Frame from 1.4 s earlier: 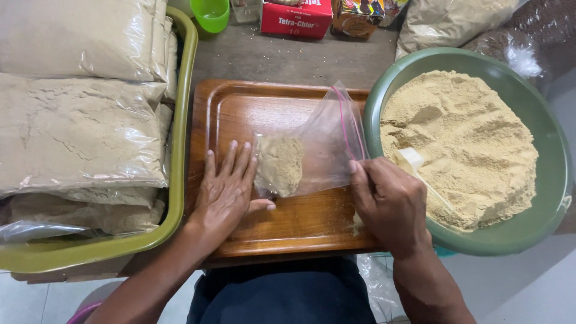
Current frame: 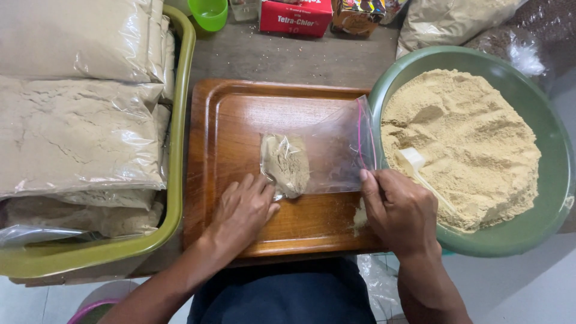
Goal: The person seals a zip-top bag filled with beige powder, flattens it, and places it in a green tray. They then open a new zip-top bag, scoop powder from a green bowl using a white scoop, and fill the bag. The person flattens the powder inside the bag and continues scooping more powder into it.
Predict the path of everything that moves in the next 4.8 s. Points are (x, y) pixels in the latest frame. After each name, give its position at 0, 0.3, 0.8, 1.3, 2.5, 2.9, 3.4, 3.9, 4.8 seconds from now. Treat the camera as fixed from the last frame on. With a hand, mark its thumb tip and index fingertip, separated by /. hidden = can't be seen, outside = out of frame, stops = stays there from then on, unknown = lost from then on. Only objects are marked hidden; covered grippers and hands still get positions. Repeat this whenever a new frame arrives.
small clear zip-top bag with beige powder: (315, 157) (318, 159) (317, 159) (316, 152) (312, 159) (312, 157) (315, 162) (311, 163) (327, 154)
left hand: (275, 207)/(266, 199) (253, 208)/(254, 210) (273, 137)/(273, 133) (327, 187)/(314, 122) (330, 177)/(324, 132) (325, 169)/(315, 150) (325, 178)/(318, 152) (319, 176)/(317, 163) (337, 155)/(344, 153)
right hand: (367, 173)/(369, 187) (381, 168)/(379, 183) (360, 180)/(361, 189) (360, 173)/(363, 180) (360, 181)/(316, 148) (339, 183)/(335, 170) (327, 166)/(331, 171) (329, 167)/(327, 164) (440, 206)/(449, 207)

